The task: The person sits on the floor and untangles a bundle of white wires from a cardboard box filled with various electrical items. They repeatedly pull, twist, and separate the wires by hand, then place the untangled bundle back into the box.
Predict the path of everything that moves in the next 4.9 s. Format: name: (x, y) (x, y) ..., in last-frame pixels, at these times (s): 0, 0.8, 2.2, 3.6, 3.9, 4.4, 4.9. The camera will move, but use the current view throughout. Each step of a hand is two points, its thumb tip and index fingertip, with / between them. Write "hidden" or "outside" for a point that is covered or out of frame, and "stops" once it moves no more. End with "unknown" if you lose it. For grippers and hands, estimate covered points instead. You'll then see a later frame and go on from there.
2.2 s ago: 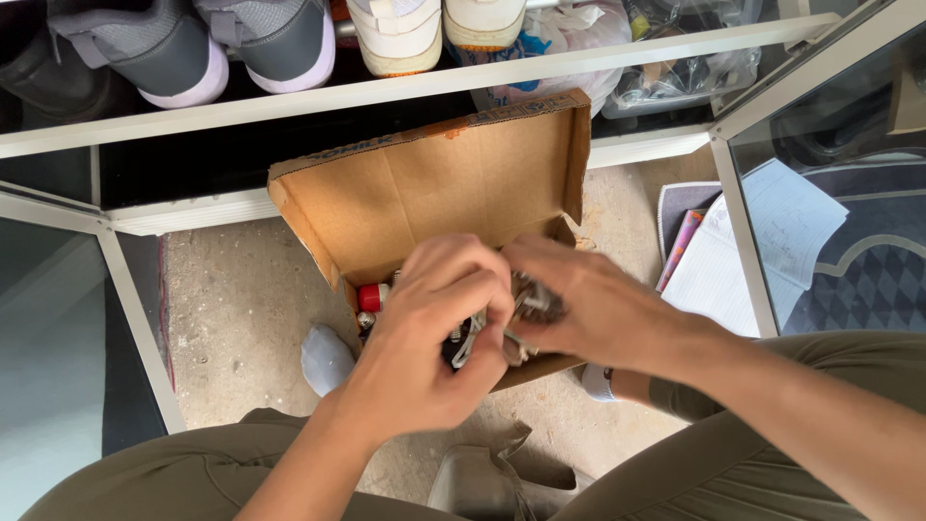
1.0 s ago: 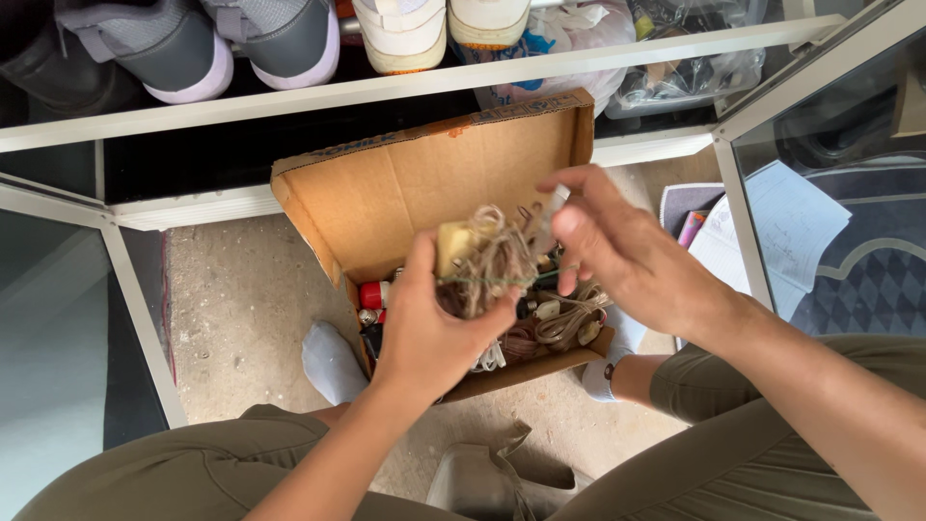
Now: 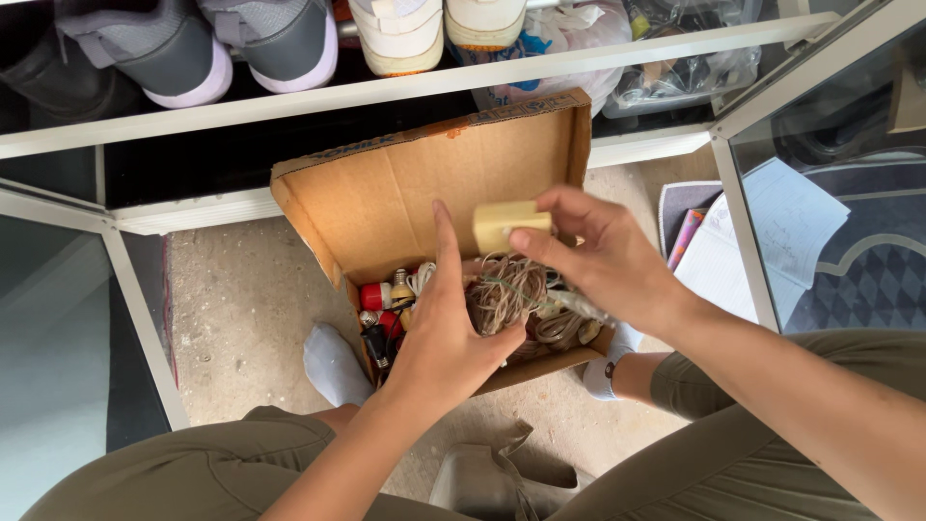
tangled string-light wire bundle with cream control box: (506, 287) (464, 267) (478, 263) (441, 280) (474, 304) (520, 342) (523, 337)
left hand: (521, 330)/(430, 204) (498, 293)/(484, 266) (503, 296)/(473, 239) (393, 253)/(449, 244) (468, 276)/(500, 272) (522, 379)/(505, 373) (517, 375)/(455, 248)
right hand: (516, 242)/(514, 227) (515, 304)/(498, 291) (573, 252)/(521, 247) (578, 213)/(503, 201) (568, 302)/(504, 172) (547, 405)/(490, 321) (543, 412)/(499, 313)

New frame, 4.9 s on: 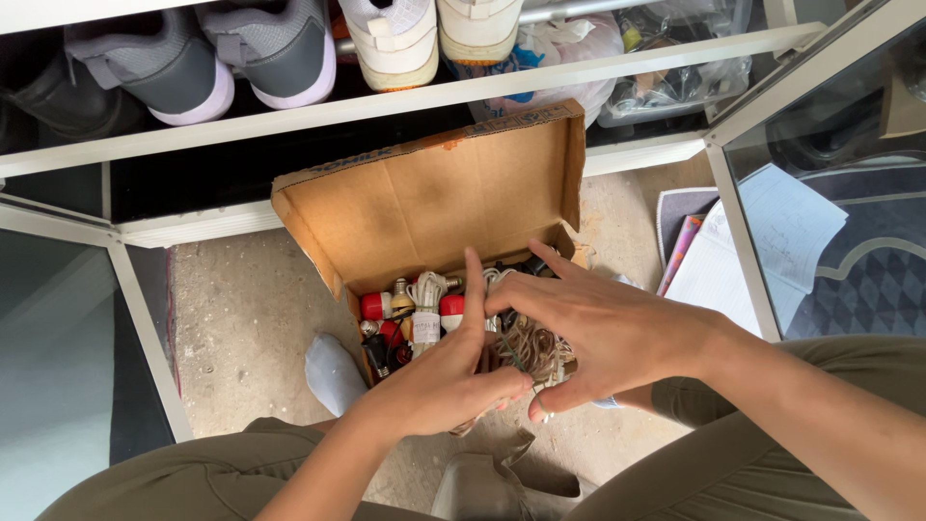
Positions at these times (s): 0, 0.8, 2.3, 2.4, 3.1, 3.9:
tangled string-light wire bundle with cream control box: (521, 344) (421, 286) (425, 294) (431, 290) (451, 279) (440, 303)
small coil of grey wire: hidden hidden (565, 263) (565, 262) (564, 256) (486, 306)
left hand: (515, 383)/(454, 258) (413, 264)/(389, 210) (453, 302)/(420, 272) (462, 300)/(420, 269) (461, 295)/(430, 259) (490, 315)/(473, 296)
right hand: (541, 420)/(497, 322) (533, 265)/(497, 239) (476, 309)/(461, 290) (522, 267)/(519, 260) (553, 284)/(568, 255) (517, 285)/(512, 273)

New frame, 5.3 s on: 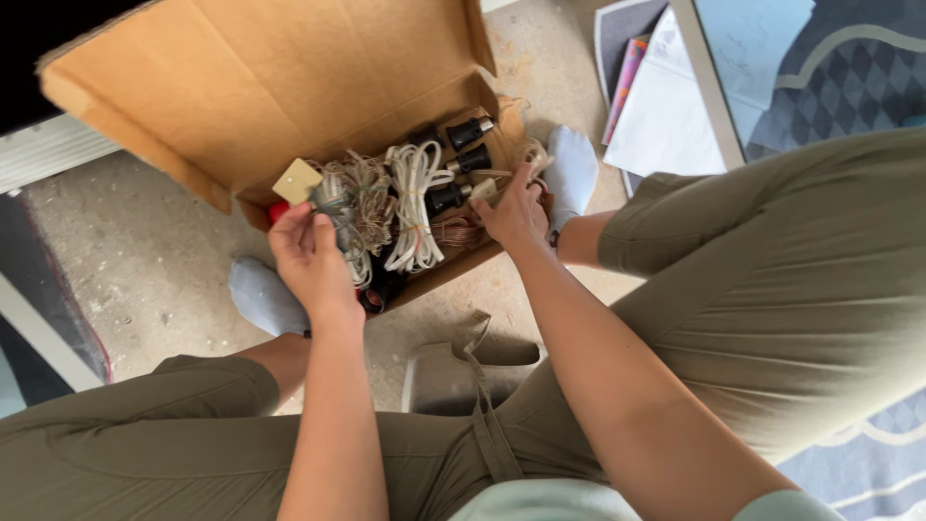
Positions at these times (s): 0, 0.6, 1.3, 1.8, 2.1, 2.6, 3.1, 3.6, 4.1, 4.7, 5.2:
small coil of grey wire: (331, 200) (301, 220) stops
coiled beige extension cord with plug: (509, 181) (462, 137) (378, 187) (324, 173) (293, 185) (295, 186) (322, 172) (326, 165) (325, 199) (344, 196) (371, 186)
left hand: (323, 219)/(304, 208) (395, 209)/(406, 203) (377, 197)/(400, 184) (333, 185)/(365, 180) (325, 181)/(338, 176) (291, 189)/(350, 176) (360, 180)/(350, 161) (360, 181)/(357, 169) (341, 190)/(339, 178) (369, 188)/(362, 175) (362, 191)/(371, 164)
right hand: (477, 203)/(522, 166) (485, 187)/(487, 141) (467, 180)/(456, 123) (440, 173)/(436, 177) (425, 204)/(411, 177) (423, 184)/(413, 195) (407, 205)/(425, 169) (418, 191)/(427, 173) (456, 162)/(461, 157) (437, 179)/(448, 153) (460, 166)/(465, 149)

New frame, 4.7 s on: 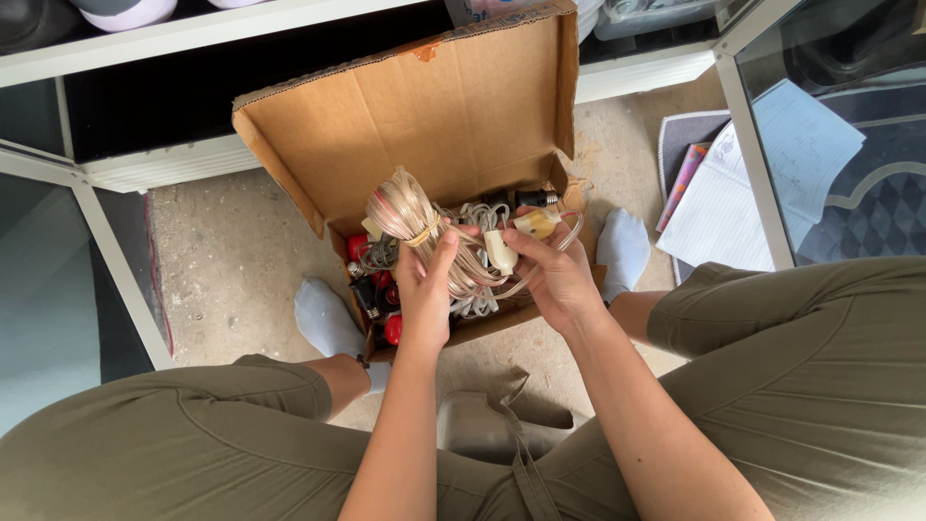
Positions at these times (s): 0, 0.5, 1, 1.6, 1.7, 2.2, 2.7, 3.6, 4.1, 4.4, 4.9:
coiled beige extension cord with plug: (427, 236) (451, 231) (450, 242) (461, 238) (461, 238) (466, 235) (469, 236) (373, 242) (426, 264) (438, 267) (422, 251)
left hand: (450, 232)/(443, 219) (446, 234)/(454, 211) (469, 234)/(435, 227) (488, 250)/(438, 232) (486, 254)/(439, 231) (481, 265)/(437, 232) (471, 275)/(439, 237) (386, 219)/(382, 213) (450, 249)/(450, 245) (447, 262)/(457, 245) (441, 242)/(440, 218)
right hand: (509, 233)/(520, 211) (530, 224)/(535, 209) (545, 219)/(547, 209) (489, 245)/(494, 229) (481, 255)/(488, 234) (477, 262)/(481, 246) (477, 269)/(482, 267) (438, 297)/(427, 284) (494, 250)/(498, 230) (491, 240)/(485, 222) (456, 257)/(441, 240)

